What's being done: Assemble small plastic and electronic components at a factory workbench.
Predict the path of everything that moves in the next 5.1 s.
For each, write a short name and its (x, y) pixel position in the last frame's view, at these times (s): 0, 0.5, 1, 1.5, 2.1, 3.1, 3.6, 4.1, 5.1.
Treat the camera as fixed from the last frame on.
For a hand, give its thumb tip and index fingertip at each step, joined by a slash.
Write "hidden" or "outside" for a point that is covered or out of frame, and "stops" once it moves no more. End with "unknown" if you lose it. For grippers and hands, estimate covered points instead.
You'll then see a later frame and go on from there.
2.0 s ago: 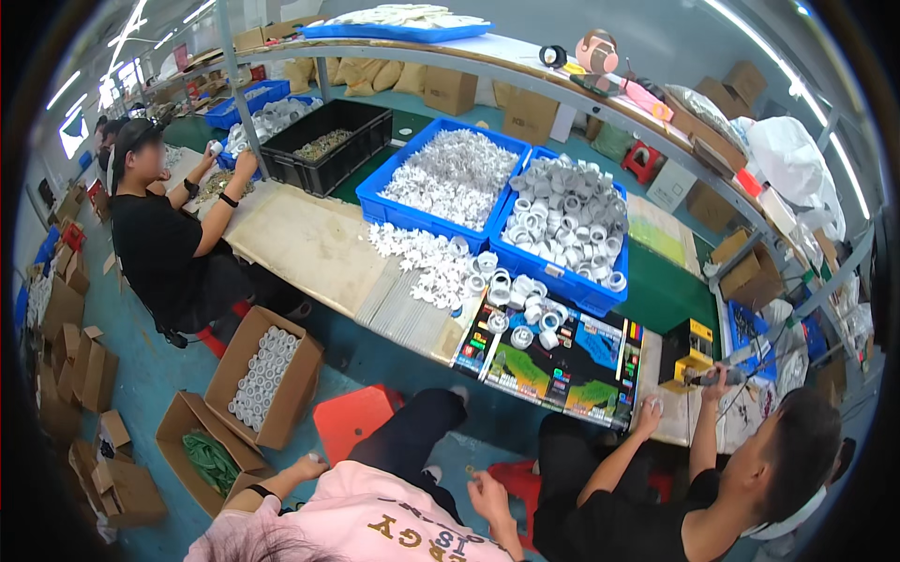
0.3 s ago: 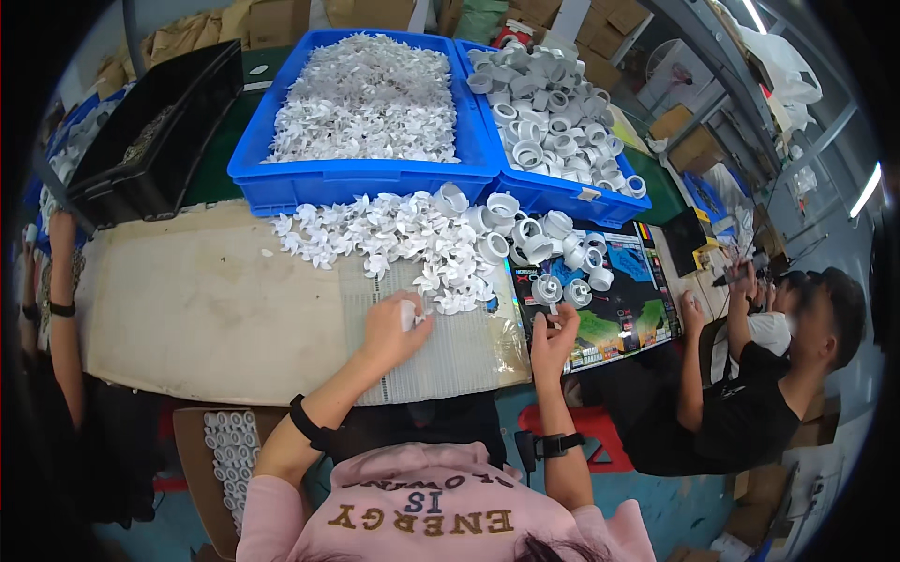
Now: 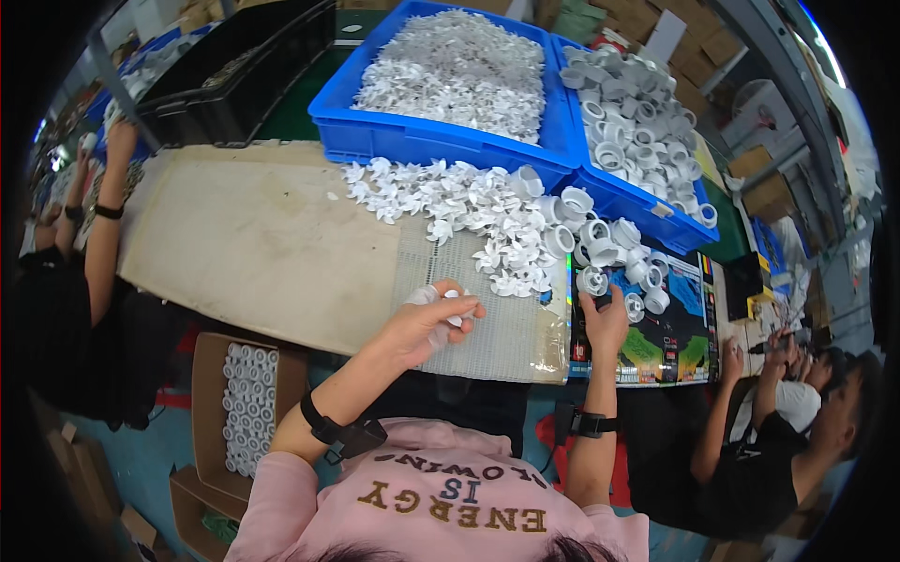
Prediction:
white motor housing with wire: (592, 281) (573, 301) (493, 367) (496, 364) (498, 367) (469, 396) (468, 342) (489, 368) (464, 349)
white plastic ring cap: hidden (596, 275) (596, 275) (596, 275) (596, 275) (596, 275) (554, 319) (529, 379) (490, 344)
small white fan impeller: (454, 309) (448, 333) (458, 351) (466, 362) (470, 368) (442, 398) (463, 346) (481, 366) hidden
left hand: (468, 296)/(465, 300) (460, 301)/(476, 329) (469, 317)/(476, 330) (484, 330)/(505, 321) (490, 334)/(511, 324) (461, 368)/(479, 376) (452, 310)/(465, 324) (476, 340)/(481, 342) (437, 310)/(462, 325)
right hand: (581, 298)/(611, 288) (559, 312)/(588, 293) (480, 388)/(508, 347) (476, 391)/(506, 336) (477, 395)/(504, 339) (497, 392)/(505, 336) (544, 325)/(543, 332) (494, 401)/(512, 354) (458, 376)/(487, 324)

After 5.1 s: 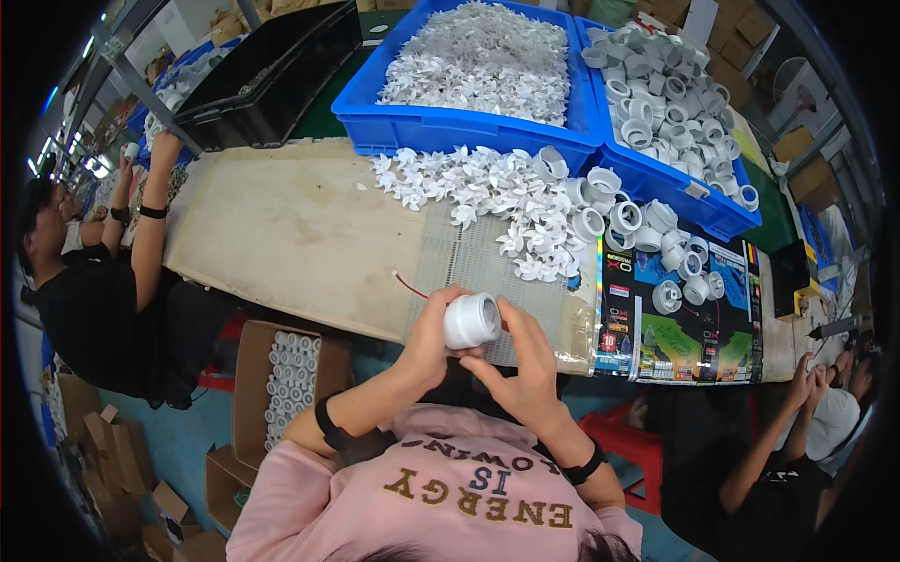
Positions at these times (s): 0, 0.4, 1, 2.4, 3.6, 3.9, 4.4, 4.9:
white motor housing with wire: (460, 323) (485, 321) (249, 233) (256, 233) (256, 233) (256, 233) hidden hidden
white motor housing with wire: (667, 296) (667, 296) (665, 294) (516, 352) (506, 362) (488, 366) (454, 344) (478, 311)
white plastic ring cap: (480, 318) (495, 309) (254, 237) (261, 239) (261, 239) (261, 239) hidden hidden
white plastic ring cap: (586, 223) (586, 223) (586, 223) (586, 223) (586, 223) (586, 223) (589, 222) (554, 288)
small white fan impeller: hidden hidden hidden (469, 334) (476, 363) (460, 359) (436, 352) (483, 314)
left hand: (453, 290)/(481, 306) (459, 301)/(502, 317) (271, 235)/(245, 211) (481, 302)/(484, 326) (491, 336)/(523, 324) (483, 328)/(516, 328) (451, 335)/(466, 316) (480, 280)/(500, 289)
right hand: (471, 357)/(500, 304) (483, 348)/(511, 297) (655, 304)/(683, 297) (488, 383)/(527, 320) (487, 396)/(517, 332) (481, 396)/(496, 339) (585, 245)/(598, 227) (555, 302)/(561, 290)

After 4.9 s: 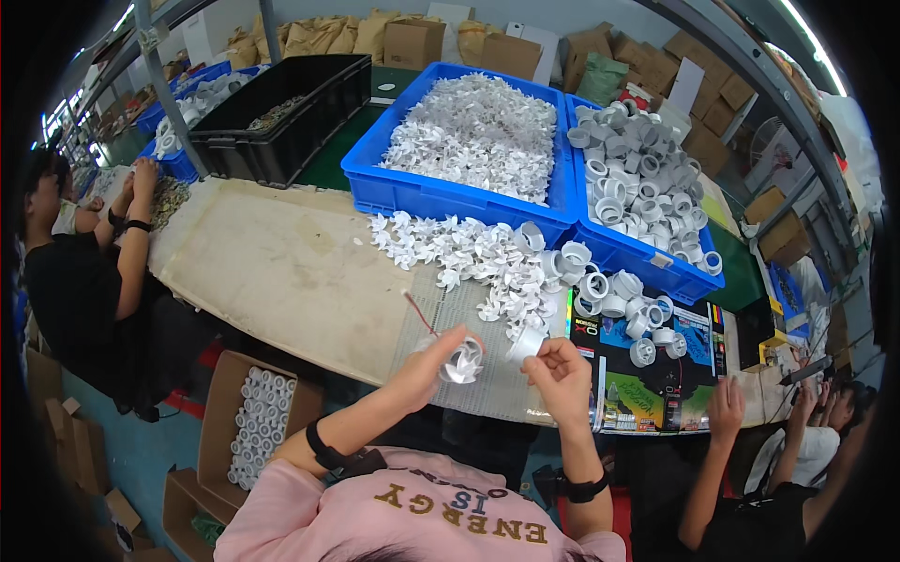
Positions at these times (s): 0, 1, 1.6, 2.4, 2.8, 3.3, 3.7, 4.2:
white motor housing with wire: (461, 360) (471, 382) (460, 404) (456, 383) (454, 386) (418, 360) (261, 289) (249, 280)
white motor housing with wire: (675, 344) (675, 344) (675, 344) (675, 344) (675, 344) (675, 344) (675, 344) (632, 337)
white plastic ring cap: (526, 346) (492, 386) (481, 405) (467, 373) (466, 385) (435, 347) (265, 295) (255, 286)
left hand: (462, 336)/(478, 345) (466, 365)/(478, 358) (459, 389)/(473, 378) (445, 342)/(467, 351) (451, 352)/(462, 366) (427, 325)/(444, 335) (270, 253)/(261, 263) (321, 282)/(314, 267)
right hand: (527, 359)/(532, 349) (484, 402)/(496, 368) (463, 426)/(481, 378) (451, 404)/(485, 360) (453, 407)/(476, 372) (464, 397)/(495, 354) (655, 358)/(676, 347) (625, 330)/(637, 331)

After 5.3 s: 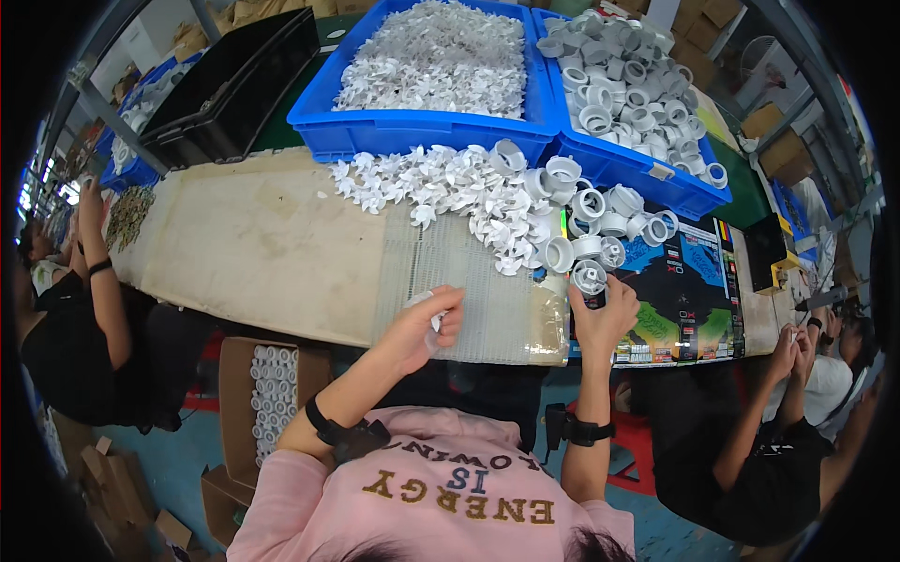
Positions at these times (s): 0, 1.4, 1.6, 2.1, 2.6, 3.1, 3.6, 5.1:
white motor housing with wire: (589, 278) (477, 361) (469, 361) (471, 359) (467, 361) (455, 374) (424, 368) (441, 354)
white plastic ring cap: (558, 254) (558, 254) (558, 254) (558, 254) (558, 254) (558, 254) (558, 254) (472, 357)
small white fan impeller: (437, 323) (456, 357) (452, 357) (455, 348) (457, 353) (452, 370) (412, 371) hidden
left hand: (448, 283)/(453, 307) (474, 321)/(500, 315) (474, 321)/(502, 312) (466, 317)/(494, 306) (466, 321)/(494, 299) (460, 331)/(493, 323) (418, 343)/(441, 341) (444, 342)/(457, 328)
right hand: (576, 292)/(610, 278) (462, 386)/(491, 330) (461, 384)/(487, 331) (468, 379)/(491, 330) (464, 386)/(489, 329) (463, 398)/(473, 338) (511, 332)/(527, 283) (457, 388)/(487, 327)

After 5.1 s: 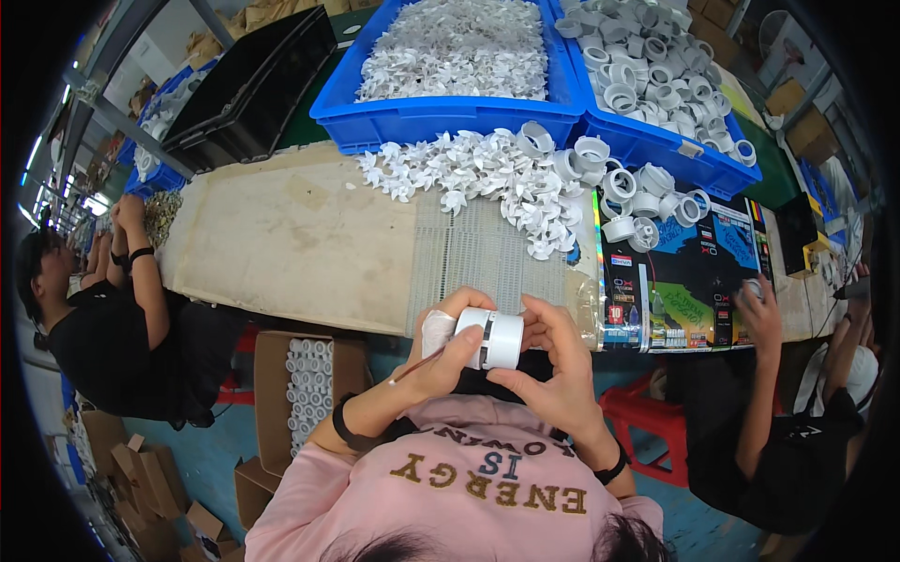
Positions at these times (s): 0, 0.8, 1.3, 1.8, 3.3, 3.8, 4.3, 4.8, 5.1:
white motor housing with wire: (472, 339) (472, 373) (476, 363) (474, 384) (476, 391) (449, 308) (463, 342) (463, 358) (438, 296)
white plastic ring cap: (505, 341) (500, 373) (509, 366) (506, 386) (507, 394) (474, 306) (480, 333) (480, 352) (456, 285)
left hand: (477, 327)/(490, 313) (474, 362)/(488, 337) (472, 351)/(501, 330) (473, 379)/(497, 347) (478, 388)/(504, 352) (453, 284)/(475, 277) (472, 318)/(492, 302) (468, 313)/(486, 327) (424, 260)/(444, 262)
right hand: (491, 375)/(520, 311) (483, 403)/(512, 341) (489, 401)/(523, 336) (490, 418)/(523, 356) (492, 427)/(522, 366) (465, 353)/(495, 292) (466, 370)/(498, 313) (468, 376)/(496, 327) (473, 328)/(497, 285)

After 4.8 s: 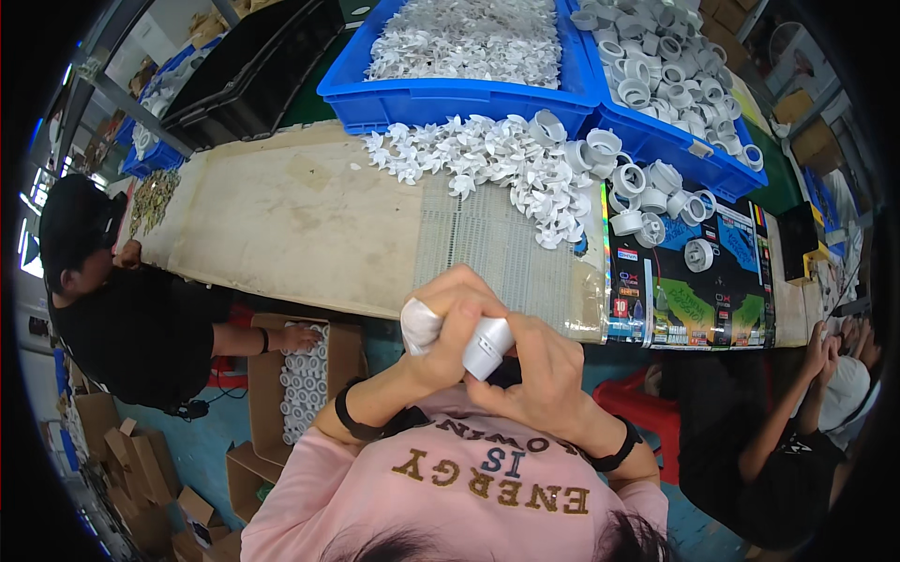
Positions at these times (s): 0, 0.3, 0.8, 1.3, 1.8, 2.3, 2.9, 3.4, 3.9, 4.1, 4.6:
white motor housing with wire: (480, 346) (448, 281) (340, 200) (353, 232) (387, 259) (303, 217) (248, 210) stops
white motor housing with wire: (697, 254) (697, 254) (697, 254) (697, 254) (697, 254) (697, 254) (705, 250) (682, 280) (660, 297) stops
white plastic ring cap: (495, 340) (466, 270) (345, 205) (374, 232) (394, 239) (313, 217) (255, 216) stops
left hand: (482, 299)/(496, 315) (431, 244)/(451, 246) (351, 201)/(342, 191) (358, 205)/(366, 220) (394, 237)/(418, 244) (287, 204)/(291, 207) (394, 232)/(387, 191) (541, 247)/(545, 218) (532, 236)/(543, 220) (543, 253)/(553, 239) (532, 258)/(535, 238)
right hand: (475, 364)/(507, 315) (480, 314)/(507, 272) (536, 288)/(540, 279) (538, 288)/(539, 282) (538, 286)/(540, 280) (534, 290)/(535, 285) (717, 238)/(721, 248) (661, 270)/(682, 268) (639, 287)/(668, 281) stops

